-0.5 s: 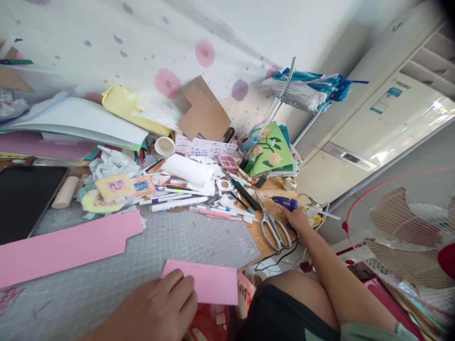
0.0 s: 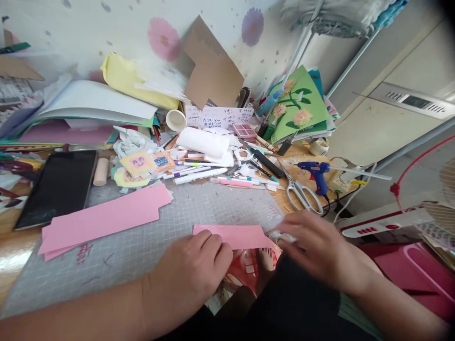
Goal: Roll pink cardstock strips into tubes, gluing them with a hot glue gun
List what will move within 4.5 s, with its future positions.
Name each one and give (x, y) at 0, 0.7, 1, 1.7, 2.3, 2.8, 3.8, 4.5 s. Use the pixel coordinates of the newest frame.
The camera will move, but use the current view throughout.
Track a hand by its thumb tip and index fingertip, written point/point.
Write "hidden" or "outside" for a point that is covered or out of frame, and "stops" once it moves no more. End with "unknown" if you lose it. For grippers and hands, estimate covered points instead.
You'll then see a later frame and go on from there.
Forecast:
pink cardstock strip: (231, 237) (229, 225) (226, 228) (226, 225) (224, 226) (225, 226) (224, 225) (212, 227)
left hand: (215, 253)/(222, 261) (221, 233)/(225, 241) (214, 232)/(215, 241) (212, 231)/(210, 245) (210, 229)/(212, 239) (211, 236)/(216, 240) (207, 233)/(212, 236) (193, 230)/(198, 233)
right hand: (287, 238)/(283, 232) (244, 231)/(237, 231) (243, 232)/(235, 231) (243, 227)/(235, 232) (243, 226)/(233, 229) (241, 228)/(234, 234) (239, 223)/(231, 228) (238, 229)/(230, 225)

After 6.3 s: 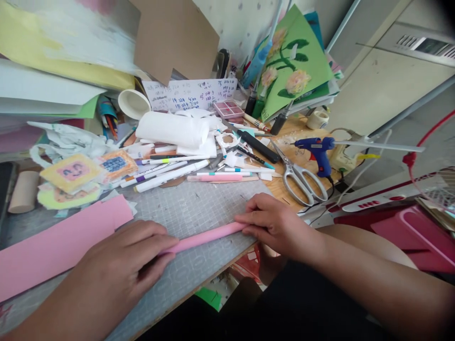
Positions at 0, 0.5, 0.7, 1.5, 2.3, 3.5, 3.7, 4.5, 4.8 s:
pink cardstock strip: (205, 238) (218, 233) (222, 231) outside outside hidden hidden hidden outside
left hand: (172, 254)/(180, 248) (199, 247)/(204, 239) (200, 239)/(202, 240) outside/(238, 318) outside/(231, 339) unknown
right hand: (244, 228)/(234, 222) (242, 230)/(233, 224) (245, 233)/(237, 229) (241, 322)/(216, 272) (195, 303)/(208, 282) unknown

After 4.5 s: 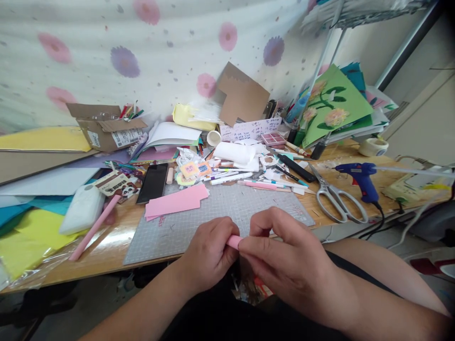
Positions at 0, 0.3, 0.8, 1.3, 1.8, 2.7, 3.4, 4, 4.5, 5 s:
pink cardstock strip: (234, 242) (235, 247) (212, 234) (215, 230) (216, 232) (230, 220) (235, 210) (237, 211) (236, 214) (220, 209)
white marker with teal band: hidden hidden hidden (308, 172) (300, 243) (264, 219) (257, 210) (254, 213) (255, 217) (257, 206)
left hand: (241, 240)/(236, 246) (241, 247)/(239, 255) (222, 234)/(221, 244) (223, 224)/(204, 240) (235, 231)/(213, 241) (250, 241)/(224, 224) (249, 216)/(227, 206) (252, 226)/(228, 208) (250, 216)/(228, 213) (226, 215)/(232, 204)
right hand: (248, 247)/(242, 256) (244, 246)/(246, 258) (283, 182)/(284, 178) (305, 172)/(303, 173) (315, 240)/(309, 243) (260, 221)/(260, 228) (257, 199)/(267, 223) (255, 201)/(266, 222) (253, 202)/(263, 220) (266, 190)/(269, 205)

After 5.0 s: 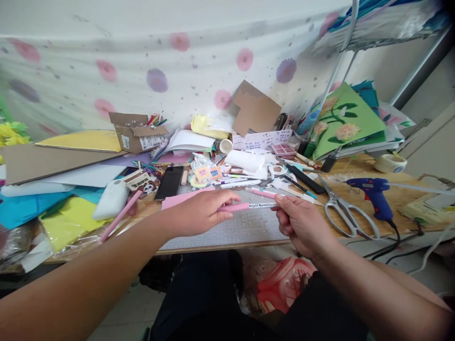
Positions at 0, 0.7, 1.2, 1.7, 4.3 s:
blue hot glue gun: (373, 189) (373, 189) (373, 189) (373, 189) (270, 207)
pink cardstock strip: (229, 207) (146, 207) (159, 206) (137, 212) (137, 212)
pink cardstock strip: (185, 198) (185, 198) (185, 198) (188, 196) (250, 228)
white marker with teal band: (263, 206) (266, 206) (289, 188) (308, 174) hidden
left hand: (234, 213)/(240, 204) (133, 212)/(146, 197) (153, 203)/(157, 197) (175, 211)/(177, 200) (241, 248)/(251, 244)
right hand: (272, 193)/(274, 209) (281, 200)/(283, 207) unknown

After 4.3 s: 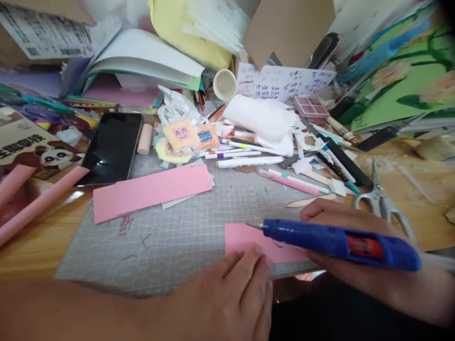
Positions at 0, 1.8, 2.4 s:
blue hot glue gun: (341, 243) (316, 253) (320, 252)
left hand: (262, 304)/(273, 284) (254, 291)/(269, 285) (256, 287)/(267, 285)
right hand: (311, 258)/(304, 245) (292, 259)/(293, 258) (302, 256)/(301, 260)

